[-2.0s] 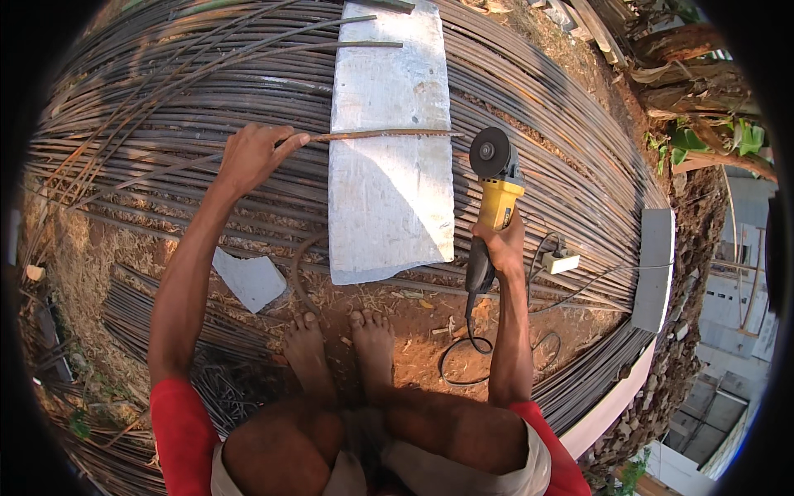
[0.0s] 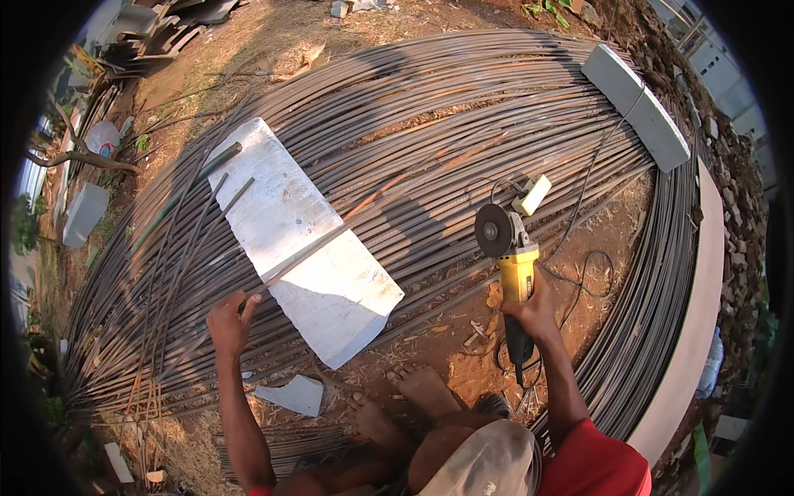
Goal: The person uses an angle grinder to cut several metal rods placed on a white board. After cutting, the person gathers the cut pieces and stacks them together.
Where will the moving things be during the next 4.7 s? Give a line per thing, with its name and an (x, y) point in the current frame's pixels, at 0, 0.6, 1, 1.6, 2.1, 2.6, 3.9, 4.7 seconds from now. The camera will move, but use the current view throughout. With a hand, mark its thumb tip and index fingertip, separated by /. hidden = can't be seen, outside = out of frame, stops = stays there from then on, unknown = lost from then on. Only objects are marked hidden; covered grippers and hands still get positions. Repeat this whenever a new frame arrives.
yellow angle grinder: (516, 270) (477, 255) (443, 230) (422, 237) (471, 253) (469, 257) (412, 226) (411, 220)
short metal rod: (279, 275) (280, 278) (282, 280) (282, 285) (269, 292) (266, 288) (277, 290) (270, 298)
left hand: (256, 296)/(242, 306) (268, 295)/(256, 302) (277, 292)/(267, 292) (277, 297)/(264, 297) (257, 308)/(244, 323) (253, 308)/(240, 327) (280, 295)/(267, 297) (285, 292)/(275, 297)
right hand: (500, 305)/(510, 271) (470, 292)/(478, 255) (443, 268)/(441, 234) (424, 275)/(435, 230) (460, 285)/(475, 247) (458, 289)/(477, 251) (415, 262)/(419, 223) (417, 255)/(416, 220)

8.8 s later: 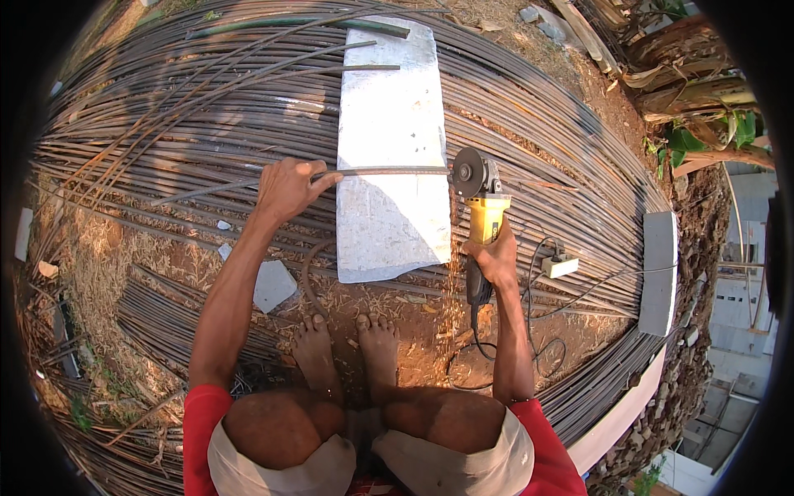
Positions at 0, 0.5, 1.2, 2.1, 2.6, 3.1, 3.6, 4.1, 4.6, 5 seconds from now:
yellow angle grinder: (485, 217) (489, 225) (549, 320) (540, 302) (540, 291) (563, 310) (532, 309) (527, 293) (492, 245) (500, 250)
short metal rod: (313, 174) (315, 181) (438, 120) (532, 163) stops
long rusty metal rod: (213, 93) (213, 93) (213, 93) (213, 93) (192, 113) (238, 149) (309, 151) (336, 174) (348, 163) (307, 169)
left hand: (338, 181)/(320, 174) (337, 177)/(316, 176) (554, 136)/(551, 120) (226, 112)/(224, 96) (234, 99)/(227, 93) (322, 125)/(310, 99) (216, 151)/(190, 168) (321, 173)/(282, 179) (332, 164)/(293, 172) (251, 173)/(226, 180)
right hand: (467, 242)/(485, 218) (468, 249)/(486, 226) (527, 336)/(542, 322) (520, 321)/(534, 307) (516, 300)/(533, 286) (537, 318)/(552, 303) (513, 329)/(526, 308) (505, 312)/(519, 287) (469, 269)/(495, 242) (477, 274)/(498, 248)

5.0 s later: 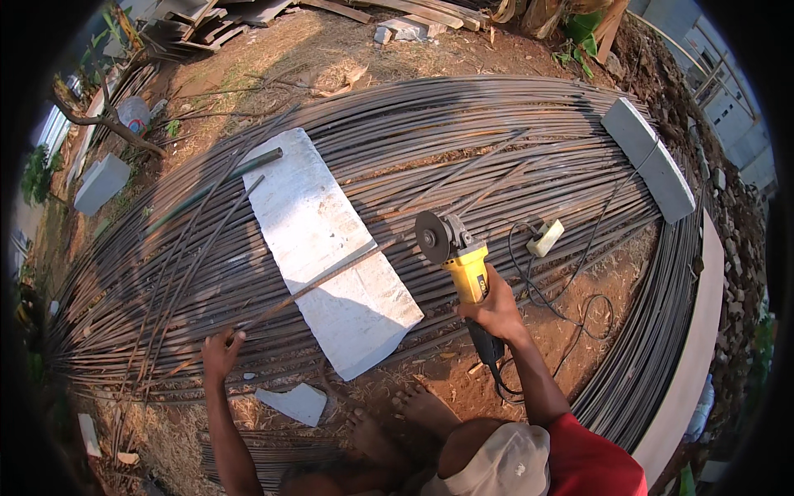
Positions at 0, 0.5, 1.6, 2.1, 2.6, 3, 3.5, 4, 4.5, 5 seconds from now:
yellow angle grinder: (469, 275) (466, 273) (444, 263) (433, 251) (437, 246) stops
long rusty metal rod: (283, 304) (287, 315) (287, 322) (287, 321) (285, 323) (285, 324) stops
left hand: (245, 329)/(232, 342) (260, 332)/(241, 358) (251, 354)/(240, 379) (251, 354)/(237, 378) (253, 351)/(235, 377) (256, 353)/(240, 376) (265, 352)/(254, 363) stops
right hand: (459, 309)/(468, 273) (460, 307)/(471, 266) (442, 297)/(450, 255) (433, 287)/(442, 247) (437, 283)/(444, 242) stops

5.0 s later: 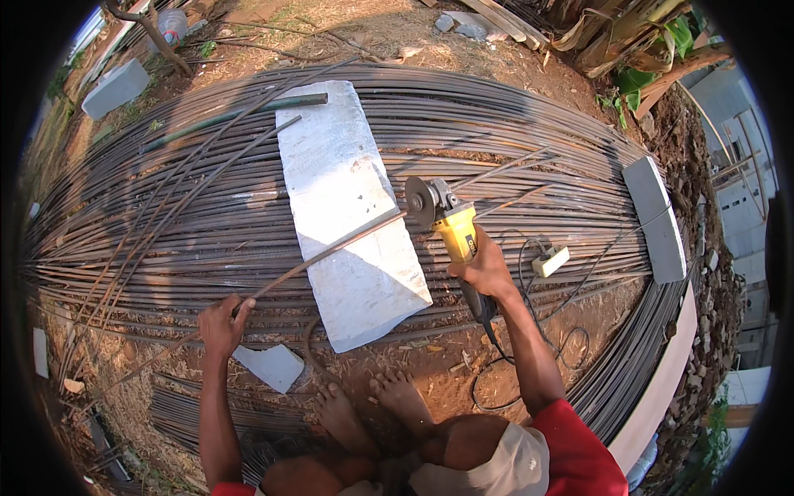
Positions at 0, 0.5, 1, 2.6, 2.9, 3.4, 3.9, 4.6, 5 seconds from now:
long rusty metal rod: (285, 277) (277, 283) (273, 285) stops
left hand: (251, 301)/(235, 310) (255, 298)/(241, 306) (257, 296)/(244, 301) (261, 300)/(247, 303) (260, 298)/(248, 299) stops

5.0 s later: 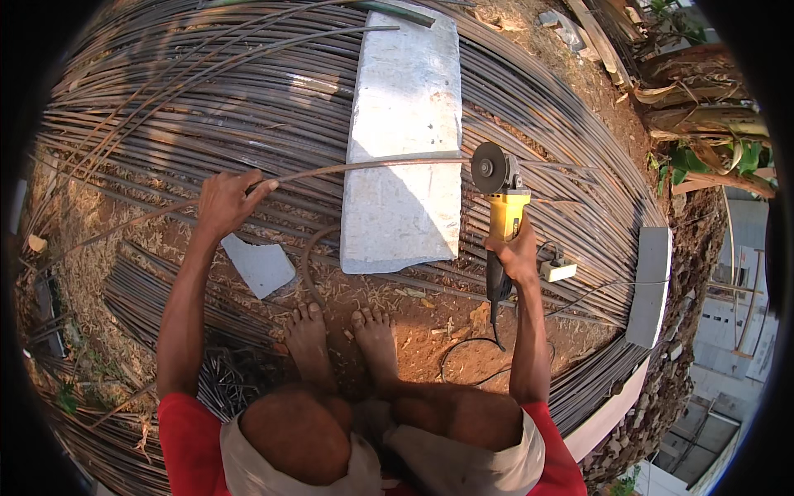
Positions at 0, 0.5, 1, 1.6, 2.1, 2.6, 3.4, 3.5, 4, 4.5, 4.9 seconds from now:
yellow angle grinder: (505, 213) (504, 208) (503, 206) (504, 204) (505, 206) (536, 252) (549, 294) (545, 292) (518, 269) (512, 270) (508, 235)
long rusty metal rod: (289, 177) (288, 178) (289, 177) (290, 177) (290, 177) (287, 183) (331, 177) (320, 178) (346, 175) (341, 173) (332, 178)
left hand: (275, 185)/(256, 181) (274, 185)/(255, 182) (274, 184)/(256, 183) (273, 185)/(257, 182) (272, 184)/(254, 185) (186, 216)/(172, 207) (250, 209)/(230, 199) (230, 211)/(209, 210) (233, 202)/(212, 213) (234, 208)/(205, 220) (239, 206)/(220, 212)
right hand: (488, 236)/(502, 216) (487, 233)/(501, 211) (488, 233)/(501, 209) (488, 231)/(501, 210) (486, 231)/(497, 208) (515, 270)/(523, 251) (530, 313)/(541, 287) (526, 311)/(537, 285) (498, 292)/(518, 264) (493, 292)/(512, 264) (489, 263)/(510, 230)

